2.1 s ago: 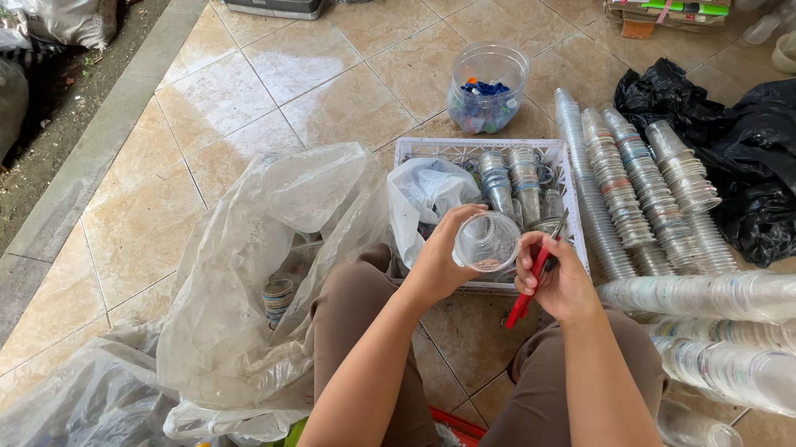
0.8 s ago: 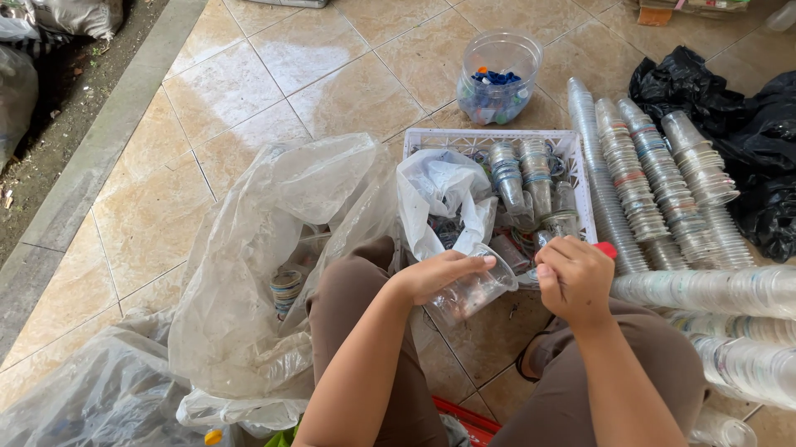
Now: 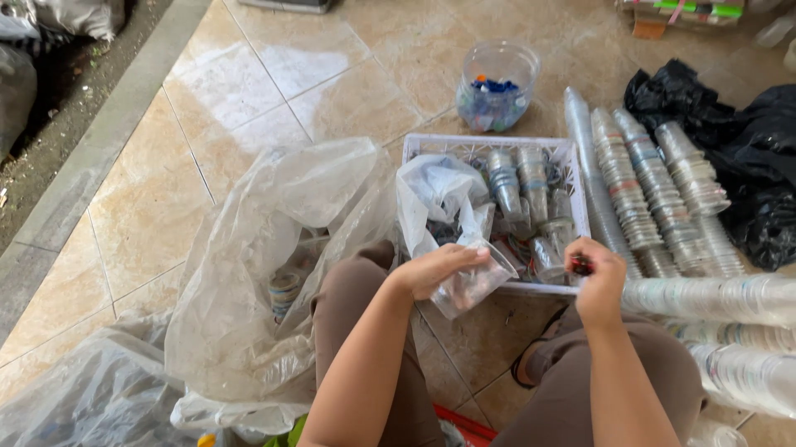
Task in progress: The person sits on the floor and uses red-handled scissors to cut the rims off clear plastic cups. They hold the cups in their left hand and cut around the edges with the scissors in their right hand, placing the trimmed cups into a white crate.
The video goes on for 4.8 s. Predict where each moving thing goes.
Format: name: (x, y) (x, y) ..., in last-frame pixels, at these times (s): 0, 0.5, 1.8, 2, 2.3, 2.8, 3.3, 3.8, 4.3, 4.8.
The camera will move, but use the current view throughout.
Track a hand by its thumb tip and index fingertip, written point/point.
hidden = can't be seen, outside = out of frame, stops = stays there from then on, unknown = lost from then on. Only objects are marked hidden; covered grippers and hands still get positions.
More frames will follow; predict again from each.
clear plastic cup: (473, 279) (498, 238) (501, 225) (500, 224) (489, 229) (485, 227) (485, 228) (477, 227) (480, 229) (485, 240)
red-handled cutting tool: (580, 263) (539, 274) (539, 252) (536, 253) (539, 254) (535, 248) (529, 253) stops
left hand: (485, 250)/(493, 262) (513, 269)/(504, 209) (473, 234)/(474, 194) (475, 238)/(474, 194) (462, 244)/(471, 201) (462, 243)/(468, 202) (462, 243)/(469, 201) (457, 241)/(461, 204) (458, 244)/(466, 207) (468, 250)/(480, 217)
right hand: (576, 241)/(563, 267) (534, 249)/(526, 250) (528, 261)/(527, 236) (519, 257)/(524, 239) (503, 255)/(519, 236) (503, 250)/(524, 232) (498, 257)/(515, 238) (496, 252)/(515, 237) (497, 252)/(516, 238) (502, 257)/(522, 237)

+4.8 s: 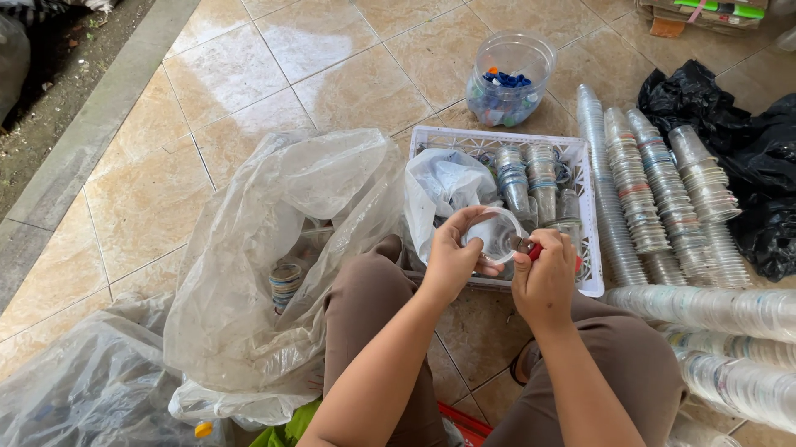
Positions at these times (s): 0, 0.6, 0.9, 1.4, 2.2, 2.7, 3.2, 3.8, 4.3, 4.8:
clear plastic cup: (491, 236) (492, 233) (495, 236) (501, 250) (502, 244) (498, 245) (501, 246) (508, 230) (509, 237) (506, 238)
red-handled cutting tool: (540, 252) (544, 252) (546, 255) (550, 255) (548, 261) (544, 254) (548, 259) (556, 251) (559, 251) (553, 256)
left hand: (474, 246)/(487, 213) (471, 244)/(488, 207) (470, 243)/(491, 208) (476, 247)/(510, 218) (474, 236)/(503, 207) (471, 237)/(501, 211) (474, 238)/(509, 210) (484, 233)/(491, 206) stops
right hand: (510, 256)/(531, 235) (518, 256)/(532, 237) (520, 261)/(533, 241) (531, 265)/(537, 242) (526, 269)/(533, 246) (521, 262)/(528, 240) (530, 267)/(532, 247) (539, 255)/(541, 238) (543, 254)/(545, 238) (534, 260)/(537, 241)

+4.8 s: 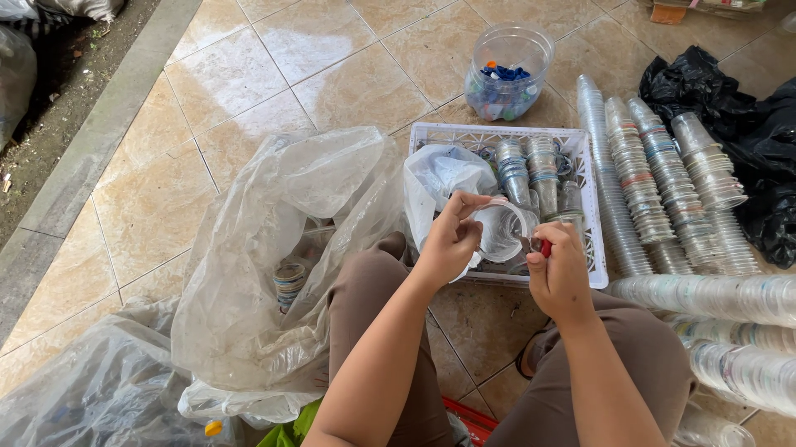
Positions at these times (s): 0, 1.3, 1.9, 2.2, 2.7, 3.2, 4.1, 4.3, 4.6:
red-handled cutting tool: (549, 248) (543, 249) (552, 251) (554, 250) (552, 250) (554, 250) (570, 255) (559, 256) (555, 255)
left hand: (475, 227)/(489, 204) (478, 222)/(491, 208) (486, 227)/(504, 210) (485, 222)/(505, 211) (480, 225)/(503, 207) (473, 226)/(491, 206) (483, 229)/(504, 214) stops
right hand: (529, 253)/(532, 233) (515, 261)/(529, 236) (530, 261)/(540, 236) (533, 259)/(541, 236) (531, 257)/(539, 236) (515, 247)/(535, 235) (564, 224)/(559, 231) (538, 236)/(537, 234) (540, 235)/(534, 241)

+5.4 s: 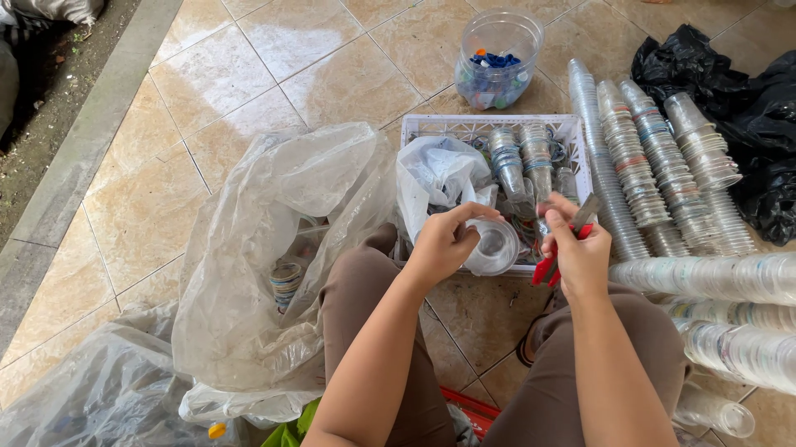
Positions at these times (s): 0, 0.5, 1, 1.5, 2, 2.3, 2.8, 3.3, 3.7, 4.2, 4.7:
clear plastic cup: (490, 245) (503, 224) (521, 211) (522, 255) (517, 228) (523, 228) (524, 229) (478, 214) (457, 206) (464, 215) (479, 225)
red-handled cutting tool: (566, 242) (554, 245) (568, 243) (555, 253) (558, 249) (578, 236) (579, 234) (566, 235) (528, 244) (527, 236) (550, 232)
left hand: (472, 230)/(502, 210) (471, 228)/(490, 191) (464, 204)/(439, 158) (528, 294)/(531, 214) (538, 275)/(524, 195) (520, 236)/(518, 213) (509, 230)/(510, 213) (486, 203)/(480, 199) (488, 202)/(432, 183) (503, 221)/(447, 193) (514, 230)/(458, 203)
right hand: (552, 211)/(552, 201) (532, 225)/(537, 218) (553, 214)/(559, 211) (532, 231)/(531, 224) (537, 227)/(540, 221) (543, 217)/(549, 212) (545, 216)/(556, 214) (545, 209)/(542, 206) (519, 239)/(512, 241) (520, 236)/(511, 233) (556, 232)/(529, 223)

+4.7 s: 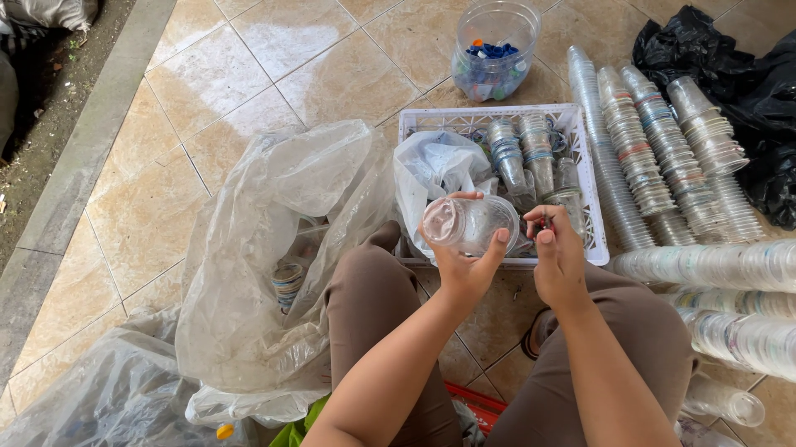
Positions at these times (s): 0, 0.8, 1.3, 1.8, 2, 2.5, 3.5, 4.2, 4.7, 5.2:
clear plastic cup: (470, 223) (483, 222) (473, 216) (481, 206) (477, 204) (448, 217) (454, 222) (450, 220) (449, 217) (464, 224)
red-handled cutting tool: (545, 227) (539, 250) (556, 234) (544, 241) (545, 241) (527, 240) (531, 238) (540, 240) (540, 242) (546, 237)
left hand: (506, 227)/(449, 202) (522, 231)/(464, 198) (509, 222)/(459, 184) (514, 224)/(468, 180) (517, 232)/(457, 172) (476, 207)/(430, 193) (483, 215)/(435, 195) (479, 214)/(432, 195) (479, 209)/(431, 188) (491, 217)/(445, 195)
right hand: (550, 228)/(524, 219) (535, 224)/(533, 234) (547, 212)/(546, 226) (522, 225)/(517, 218) (520, 226)/(520, 221) (503, 233)/(500, 240) (519, 225)/(506, 244) (521, 226)/(513, 241) (521, 229)/(512, 248) (523, 223)/(515, 240)

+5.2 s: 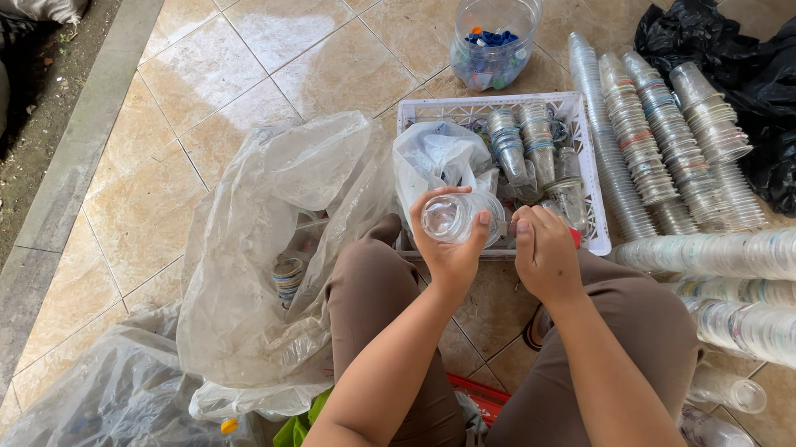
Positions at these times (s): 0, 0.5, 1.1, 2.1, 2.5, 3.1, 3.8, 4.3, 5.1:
clear plastic cup: (463, 219) (466, 224) (462, 224) (471, 231) (470, 230) (469, 232) (471, 239) (479, 240) (460, 217)
red-handled cutting tool: (546, 231) (551, 235) (550, 231) (549, 231) (549, 233) (550, 234) (534, 243) (535, 239) (535, 237)
left hand: (489, 211)/(443, 190) (492, 219)/(449, 196) (485, 217)/(442, 191) (495, 232)/(456, 199) (493, 234)/(458, 200) (491, 238)/(463, 204) (503, 253)/(474, 212) (509, 253)/(487, 216) (419, 180)/(465, 189)
right hand: (522, 217)/(515, 235) (533, 210)/(525, 240) (538, 215)/(520, 240) (547, 211)/(522, 235) (547, 211)/(523, 239) (547, 209)/(526, 241) (506, 240)/(510, 228) (518, 224)/(516, 231) (510, 217)/(510, 197)

